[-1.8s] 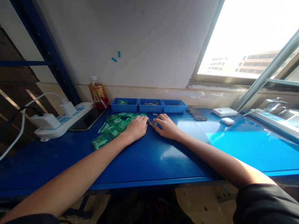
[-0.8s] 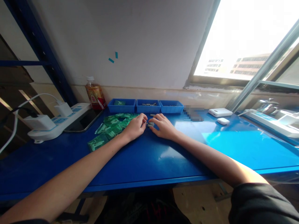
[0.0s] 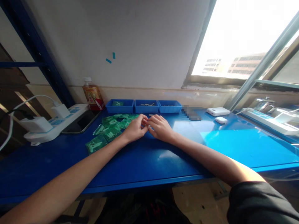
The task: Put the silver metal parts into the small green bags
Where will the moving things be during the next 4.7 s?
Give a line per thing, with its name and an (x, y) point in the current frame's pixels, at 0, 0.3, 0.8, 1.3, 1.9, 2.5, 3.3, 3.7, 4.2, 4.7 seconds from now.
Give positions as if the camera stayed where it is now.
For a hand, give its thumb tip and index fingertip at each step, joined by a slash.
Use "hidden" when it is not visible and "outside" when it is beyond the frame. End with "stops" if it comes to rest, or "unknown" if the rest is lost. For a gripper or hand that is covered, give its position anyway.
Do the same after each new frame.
silver metal sleeve: (147, 125) (148, 124) (147, 122) (148, 127) (149, 126) (151, 105) hidden hidden hidden hidden
silver metal sleeve: hidden hidden hidden hidden hidden hidden (150, 122) (149, 122) (151, 104) hidden
left hand: (149, 126)/(148, 121) (148, 125)/(148, 119) (149, 121)/(149, 127) (148, 129)/(148, 129) (148, 129)/(148, 128) (147, 124)/(151, 120) (148, 122)/(150, 122) (148, 121)/(148, 126) (151, 125)/(153, 124) (147, 120)/(148, 117)
right hand: (149, 127)/(147, 126) (150, 124)/(150, 124) (149, 125)/(148, 124) (166, 114)/(167, 114) (150, 127)/(150, 128) (153, 106)/(154, 106) (151, 124)/(152, 125) (150, 126)/(150, 122) (153, 104)/(156, 101) (151, 124)/(151, 120)

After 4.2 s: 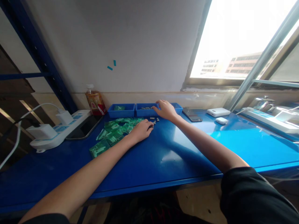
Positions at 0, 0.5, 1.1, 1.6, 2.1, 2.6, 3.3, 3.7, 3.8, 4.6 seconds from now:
left hand: (152, 128)/(154, 127) (148, 124)/(150, 121) (152, 120)/(148, 123) (150, 120)/(149, 122) (154, 124)/(152, 122) (154, 123)/(154, 127) (158, 127)/(162, 126) (154, 127)/(149, 129) (153, 128)/(146, 130) (153, 130)/(152, 126)
right hand: (154, 107)/(156, 104) (152, 127)/(152, 123) (152, 125)/(152, 125) (153, 124)/(153, 124) (153, 122)/(154, 124) (155, 125)/(152, 124) (165, 111)/(167, 108) (153, 131)/(152, 129) (151, 133)/(150, 131) (153, 127)/(154, 131)

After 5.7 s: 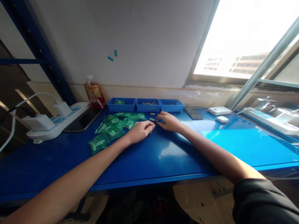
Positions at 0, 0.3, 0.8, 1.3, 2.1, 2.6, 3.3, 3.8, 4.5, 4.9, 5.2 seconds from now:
small silver metal part: (156, 121) (156, 121) (149, 120) (149, 120) hidden hidden hidden hidden hidden hidden hidden
small silver metal part: hidden hidden hidden hidden hidden (152, 123) (151, 122) (156, 113) hidden hidden hidden
left hand: (155, 126)/(156, 128) (154, 127)/(155, 128) (152, 123)/(149, 119) (147, 119)/(148, 124) (155, 128)/(154, 130) (154, 126)/(155, 121) (154, 121)/(152, 129) (152, 118)/(154, 126) (156, 127)/(157, 129) (154, 126)/(155, 121) (153, 124)/(153, 121)
right hand: (159, 121)/(157, 119) (157, 123)/(153, 120) (149, 120)/(153, 122) (151, 123)/(149, 120) (159, 118)/(158, 116) (153, 124)/(153, 124) (155, 125)/(152, 122) (158, 112)/(158, 113) (159, 115)/(159, 115) (153, 123)/(154, 125) (153, 122)/(153, 124)

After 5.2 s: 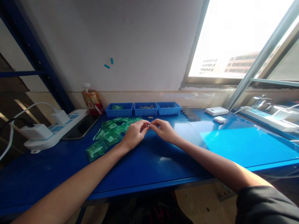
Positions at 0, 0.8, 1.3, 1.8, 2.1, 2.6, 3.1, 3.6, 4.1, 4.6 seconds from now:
silver metal sleeve: (150, 117) (150, 117) (150, 117) (150, 117) (150, 117) (150, 117) (150, 117) (150, 120) (145, 122) hidden
silver metal sleeve: hidden hidden hidden (149, 124) (147, 123) (145, 123) (148, 102) hidden hidden hidden
left hand: (150, 128)/(150, 125) (151, 127)/(150, 126) (149, 123)/(150, 131) (148, 124)/(151, 128) (146, 125)/(148, 125) (145, 124)/(146, 125) (148, 127)/(148, 126) (148, 131)/(149, 126) (145, 122)/(145, 126) (149, 129)/(149, 129)
right hand: (150, 126)/(150, 127) (150, 126)/(151, 128) (150, 130)/(149, 129) (157, 115)/(159, 112) (151, 124)/(152, 124) (147, 125)/(147, 124) (149, 102)/(152, 101) (151, 120)/(152, 121) (147, 124)/(146, 122) (149, 105)/(151, 104)

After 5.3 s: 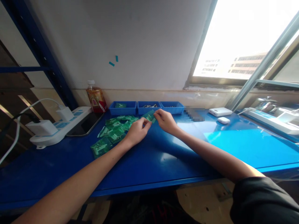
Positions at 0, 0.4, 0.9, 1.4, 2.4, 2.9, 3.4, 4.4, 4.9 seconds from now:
small green bag: (149, 116) (152, 121) (146, 117) (146, 117) (148, 116) (149, 112) (155, 118) (126, 107) (126, 107)
left hand: (152, 123)/(150, 124) (153, 125)/(151, 127) (145, 118)/(145, 119) (146, 118)/(145, 119) (147, 116)/(149, 118) (148, 115)/(148, 113) (150, 117)/(152, 120) (120, 117)/(119, 116) (121, 119)/(121, 117)
right hand: (155, 115)/(155, 118) (158, 117)/(158, 120) (154, 123)/(154, 128) (155, 124)/(156, 129) (157, 122)/(156, 126) (159, 113)/(154, 123) (159, 120)/(156, 118) (159, 130)/(161, 132) (150, 130)/(157, 134)

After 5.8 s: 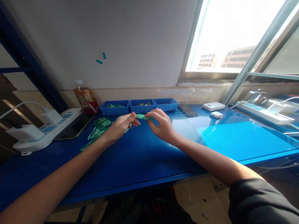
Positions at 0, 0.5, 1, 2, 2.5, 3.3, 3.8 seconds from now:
small green bag: (141, 116) (143, 118) (128, 105) hidden hidden hidden hidden
small green bag: hidden hidden hidden (144, 116) (137, 114) (119, 97) (115, 105)
left hand: (138, 116)/(141, 120) (145, 128)/(145, 124) (126, 104)/(124, 103) (142, 127)/(143, 126) (137, 118)/(137, 115) (119, 101)/(120, 106) unknown
right hand: (149, 120)/(144, 119) (145, 116)/(144, 121) (142, 127)/(137, 121) (146, 118)/(146, 119) (142, 119)/(140, 120) (141, 130)/(134, 119) (137, 137)/(134, 129)

